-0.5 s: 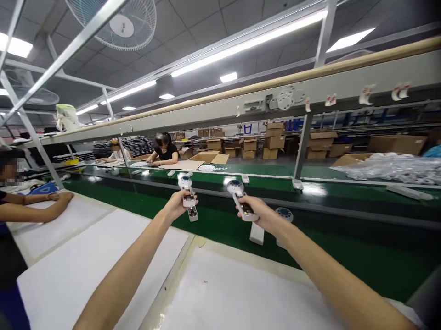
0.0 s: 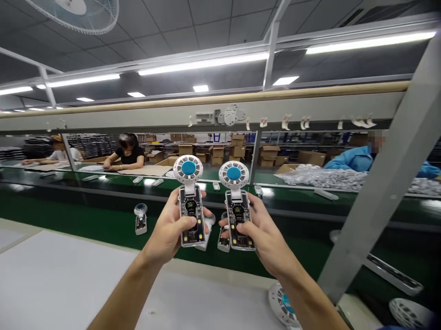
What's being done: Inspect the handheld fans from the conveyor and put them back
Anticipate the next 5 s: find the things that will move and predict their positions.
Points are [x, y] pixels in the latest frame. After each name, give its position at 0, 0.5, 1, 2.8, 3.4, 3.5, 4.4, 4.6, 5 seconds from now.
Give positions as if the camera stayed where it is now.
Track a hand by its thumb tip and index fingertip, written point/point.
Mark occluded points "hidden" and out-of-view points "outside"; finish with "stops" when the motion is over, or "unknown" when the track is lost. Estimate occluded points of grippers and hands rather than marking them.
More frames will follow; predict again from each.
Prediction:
white handheld fan: [191, 202] [200, 207] [198, 212] [164, 216] [170, 241] stops
white handheld fan: [238, 205] [242, 205] [238, 209] [307, 261] [198, 257] [195, 253] stops
white handheld fan: [206, 233] [206, 233] [206, 233] [206, 233] [206, 233] [206, 233] [185, 210] [198, 212] [219, 214]
white handheld fan: [224, 234] [224, 234] [224, 234] [224, 234] [224, 234] [145, 223] [214, 208] [235, 203] [258, 200]
left hand: [198, 216]/[196, 192] [211, 225]/[208, 199] [212, 232]/[206, 200] [199, 209]/[193, 209] [182, 221]/[177, 215] [164, 220]/[159, 214] [201, 209]/[195, 208] [207, 204]/[194, 188] [216, 213]/[214, 194]
right hand: [238, 222]/[238, 194] [239, 224]/[238, 194] [238, 228]/[236, 197] [252, 204]/[259, 202] [223, 229]/[230, 232] unknown

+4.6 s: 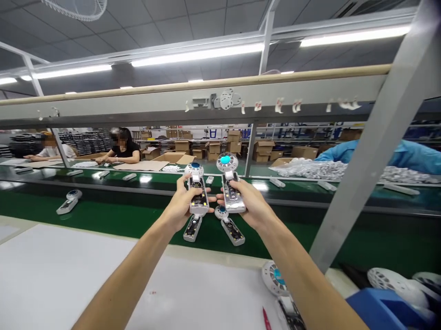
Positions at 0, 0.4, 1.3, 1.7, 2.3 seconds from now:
white handheld fan: [196, 189] [214, 186] [205, 178] stops
white handheld fan: [231, 183] [253, 180] [243, 178] [241, 179] [241, 181]
left hand: [204, 188]/[192, 175] [213, 193]/[211, 178] [213, 198]/[205, 173] stops
right hand: [229, 182]/[227, 180] [247, 192]/[244, 174] [237, 194]/[240, 164] [236, 195]/[239, 165] [237, 202]/[240, 166]

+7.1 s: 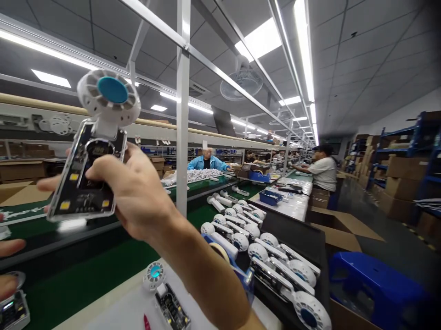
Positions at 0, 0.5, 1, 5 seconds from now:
white handheld fan: hidden outside [31, 215] hidden

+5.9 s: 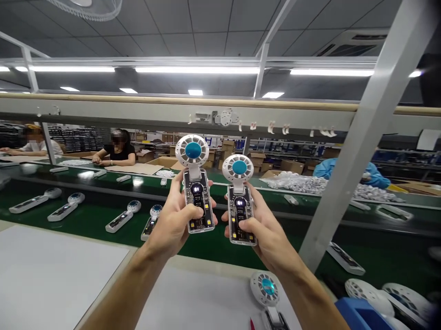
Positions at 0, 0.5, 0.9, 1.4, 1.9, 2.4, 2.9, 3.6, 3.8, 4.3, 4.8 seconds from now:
white handheld fan: [196, 183] [208, 189] [209, 192] [164, 202] [201, 213] [194, 228] [169, 228] stops
white handheld fan: [240, 200] [254, 194] [252, 195] [307, 223] [259, 224] [265, 243] [229, 239] stops
white handheld fan: hidden hidden hidden [233, 233] [233, 233] [233, 233] [221, 221] [239, 205] [228, 204] [213, 198] [212, 196]
white handheld fan: hidden hidden hidden hidden [279, 240] [279, 240] [269, 233] [270, 205] [254, 203] [243, 205] [244, 213]
left hand: [208, 207]/[194, 171] [219, 206]/[207, 181] [217, 208]/[213, 187] [187, 189]/[179, 192] [209, 204]/[202, 204] [208, 223]/[201, 214] [221, 221]/[219, 222] [222, 211]/[211, 182] [220, 213]/[210, 181] stops
right hand: [237, 217]/[243, 181] [247, 209]/[252, 176] [249, 209]/[250, 177] [275, 203]/[266, 198] [248, 205]/[253, 202] [258, 232]/[265, 230] [254, 228]/[256, 230] [248, 205]/[252, 178] [244, 207]/[250, 176] [244, 210]/[251, 176] [248, 217]/[250, 178]

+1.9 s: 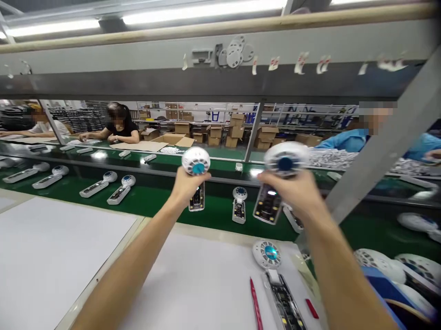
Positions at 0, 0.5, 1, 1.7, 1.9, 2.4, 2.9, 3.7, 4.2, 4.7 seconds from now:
white handheld fan: [197, 179] [197, 198] [50, 181] stops
white handheld fan: [277, 182] [275, 213] [231, 207] stops
white handheld fan: [239, 204] [239, 204] [225, 191] hidden hidden hidden [206, 147] [207, 155] [161, 161] [171, 162]
white handheld fan: [292, 217] [292, 217] [280, 203] hidden hidden hidden hidden hidden [241, 165] [241, 175]
left hand: [213, 175]/[205, 175] [212, 195]/[206, 188] [226, 193]/[224, 194] [225, 178]/[213, 147] [223, 180]/[211, 146] [221, 177]/[208, 142] [223, 179]/[209, 146] [222, 177]/[213, 152] [191, 154]/[180, 157] [189, 159]/[179, 152]
right hand: [256, 176]/[262, 173] [264, 204]/[272, 202] [261, 200]/[263, 202] [257, 172]/[264, 142] [252, 174]/[262, 139] [251, 177]/[263, 139] [256, 184]/[262, 140] [258, 179]/[260, 146] unknown

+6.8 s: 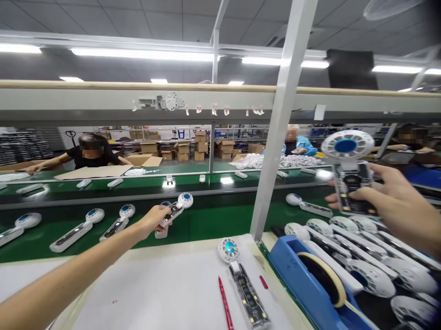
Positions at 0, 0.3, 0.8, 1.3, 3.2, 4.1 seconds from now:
white handheld fan: [176, 209] [167, 166] [124, 159] [152, 167] [132, 182] [140, 217]
white handheld fan: [351, 172] [224, 146] [187, 158] [199, 170] [217, 187] [184, 210]
left hand: [174, 208]/[174, 214] [169, 179]/[179, 177] [149, 178]/[138, 151] [171, 184]/[160, 161] [154, 178]/[147, 178] [188, 218]/[182, 204]
right hand: [340, 189]/[338, 168] [219, 172]/[218, 137] [182, 179]/[186, 150] [194, 187]/[196, 160] [200, 175]/[201, 175] [180, 194]/[180, 191]

